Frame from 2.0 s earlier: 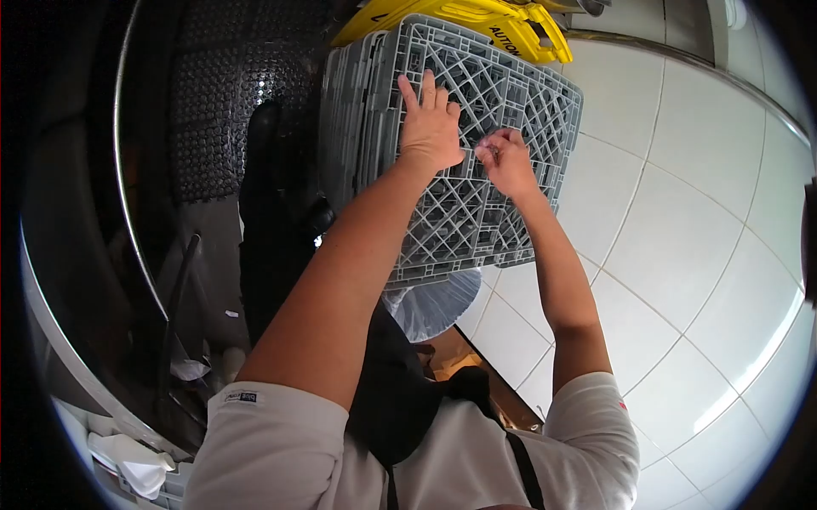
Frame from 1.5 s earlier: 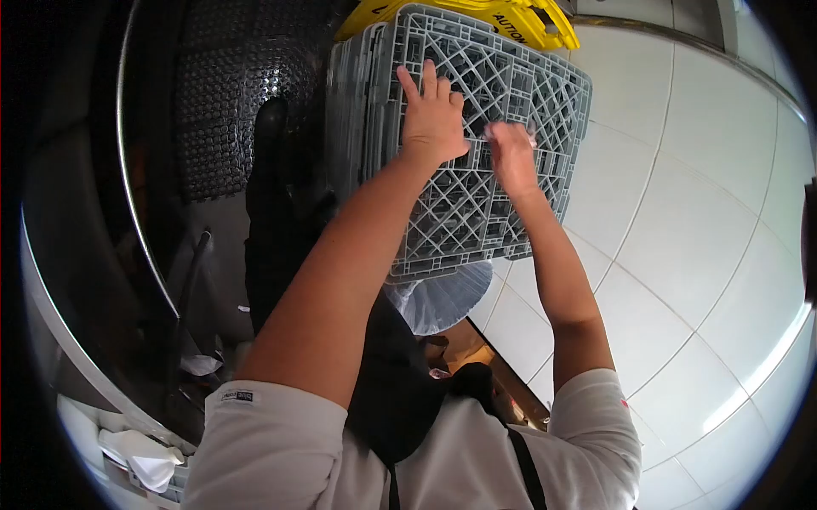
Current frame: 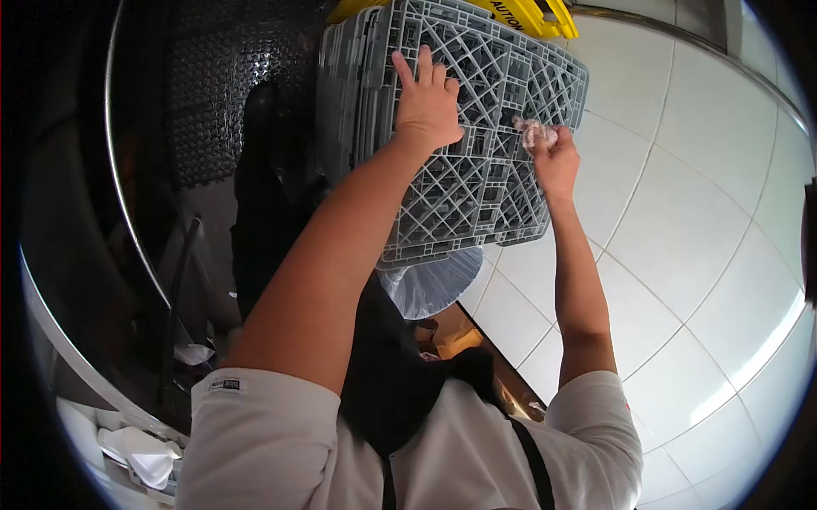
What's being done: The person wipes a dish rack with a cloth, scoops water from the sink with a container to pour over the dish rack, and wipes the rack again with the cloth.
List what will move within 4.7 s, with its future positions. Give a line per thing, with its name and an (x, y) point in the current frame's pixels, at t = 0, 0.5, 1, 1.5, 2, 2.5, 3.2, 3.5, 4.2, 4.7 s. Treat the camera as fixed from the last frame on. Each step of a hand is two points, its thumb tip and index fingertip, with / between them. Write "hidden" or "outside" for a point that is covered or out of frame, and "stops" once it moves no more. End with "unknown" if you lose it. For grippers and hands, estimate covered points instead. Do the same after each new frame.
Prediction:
small white-pink cloth: (536, 134) (485, 127) (487, 132) (479, 109) (483, 110) (479, 105) (514, 134) (510, 126) (559, 139) (522, 122)
right hand: (539, 130)/(546, 132) (488, 115)/(498, 117) (486, 116)/(500, 124) (479, 102)/(480, 103) (481, 105)/(484, 110) (479, 94)/(485, 101) (529, 120)/(530, 116) (524, 107)/(528, 115) (569, 129)/(563, 130) (513, 131)/(515, 121)

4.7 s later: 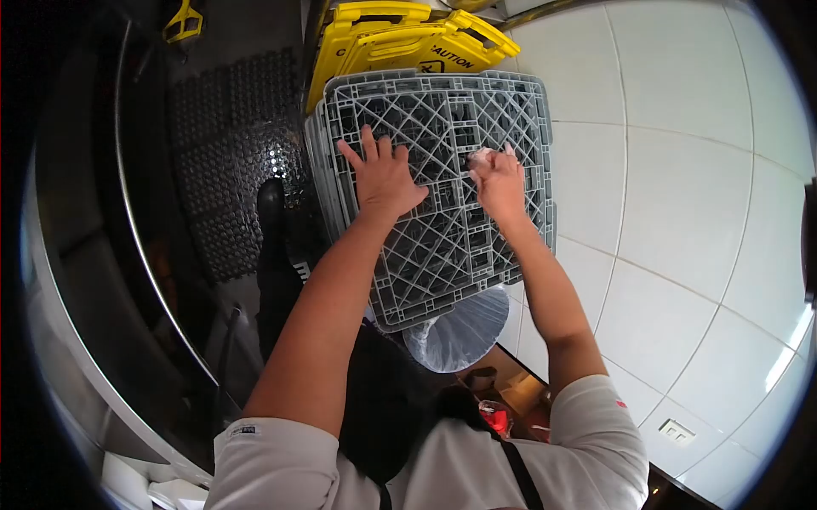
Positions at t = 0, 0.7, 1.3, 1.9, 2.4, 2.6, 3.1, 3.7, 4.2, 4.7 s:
small white-pink cloth: (481, 161) (489, 166) (493, 136) (520, 132) (517, 132) (517, 132) (517, 136) (475, 193) (462, 208) (506, 192)
right hand: (476, 172)/(474, 162) (482, 173)/(477, 167) (493, 136)/(495, 134) (483, 133)/(484, 131) (481, 131)/(478, 132) (481, 131)/(478, 128) (479, 129)/(477, 125) (468, 209)/(464, 205) (455, 222)/(452, 216) (485, 209)/(478, 203)

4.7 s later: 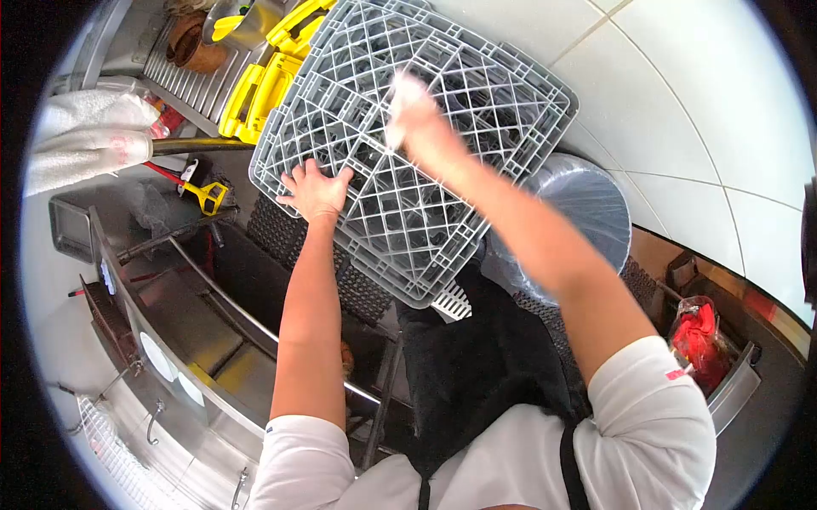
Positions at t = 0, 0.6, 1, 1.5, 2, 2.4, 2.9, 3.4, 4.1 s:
small white-pink cloth: (403, 99) (467, 63) (388, 174) (488, 44) (461, 71) (456, 76) (453, 72) (476, 44) (456, 76)
right hand: (395, 136)/(390, 137) (450, 95)/(438, 90) (398, 203)/(391, 202) (486, 45)/(483, 39) (456, 79)/(453, 73) (458, 80)/(453, 75) (453, 76)/(452, 69) (459, 50)/(469, 52) (458, 74)/(453, 69)

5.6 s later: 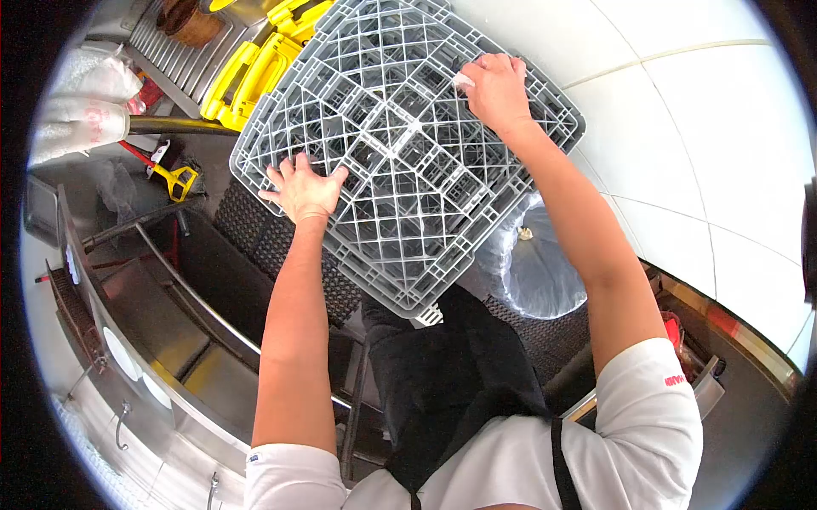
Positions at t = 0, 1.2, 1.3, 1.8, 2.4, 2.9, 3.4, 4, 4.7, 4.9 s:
small white-pink cloth: (465, 80) (494, 66) (476, 72) (483, 70) (491, 93) (509, 48) (487, 57) (472, 70) (453, 56) (460, 53)
right hand: (469, 85)/(466, 79) (493, 69)/(503, 64) (482, 73)/(492, 69) (477, 70)/(483, 72) (476, 74)/(489, 77) (506, 50)/(498, 43) (485, 61)/(481, 55) (471, 73)/(478, 73) (445, 51)/(449, 46) (457, 56)/(461, 47)

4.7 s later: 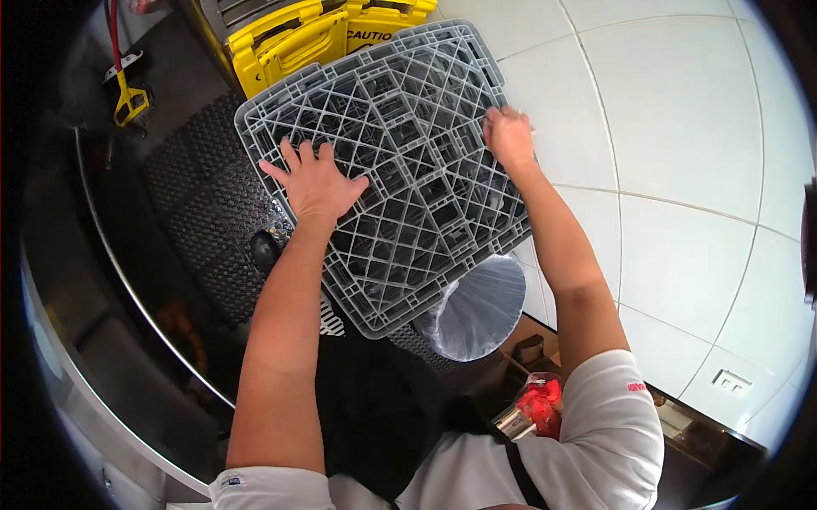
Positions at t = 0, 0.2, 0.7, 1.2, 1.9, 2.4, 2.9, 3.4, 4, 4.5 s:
small white-pink cloth: (492, 127) (495, 127) (497, 120) (496, 118) (475, 111) (472, 102) (484, 114) (473, 86) (474, 89) (485, 88)
right hand: (488, 121)/(493, 119) (491, 128)/(497, 123) (490, 118)/(499, 114) (481, 111)/(490, 108) (469, 100)/(468, 98) (468, 99)/(470, 98) (474, 112)/(487, 100) (466, 85)/(476, 81) (471, 85)/(472, 82) (481, 83)/(478, 81)

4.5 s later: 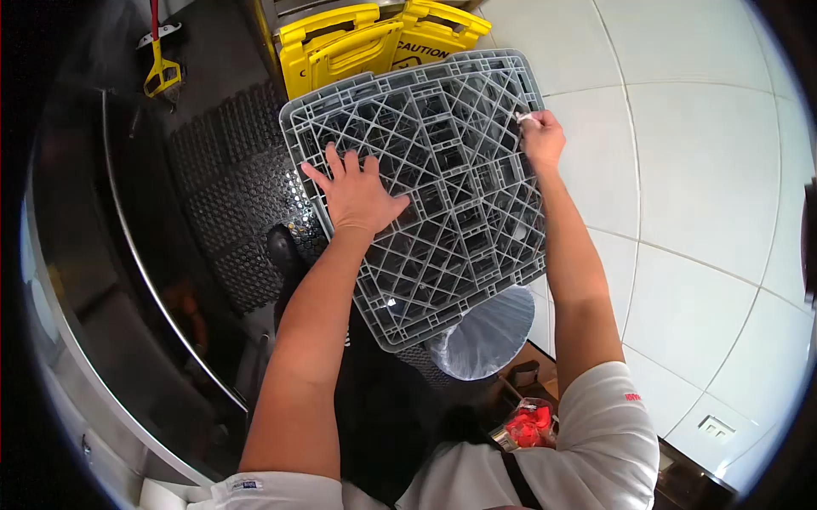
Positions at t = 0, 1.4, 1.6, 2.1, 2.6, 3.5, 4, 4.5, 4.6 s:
small white-pink cloth: (527, 121) (458, 106) (468, 149) (446, 232) (446, 232) (395, 253) (374, 251) (338, 253) (320, 209)
left hand: (402, 198)/(368, 164) (401, 199)/(368, 165) (401, 199)/(369, 162) (401, 193)/(376, 153) (452, 250)/(442, 188) (393, 273)/(388, 251) (383, 270)/(386, 243) (338, 261)/(334, 253) (326, 231)/(320, 219)
right hand: (526, 118)/(523, 115) (451, 112)/(444, 92) (467, 160)/(460, 143) (472, 281)/(478, 259) (500, 235)/(522, 215) (506, 231)/(521, 212) stops

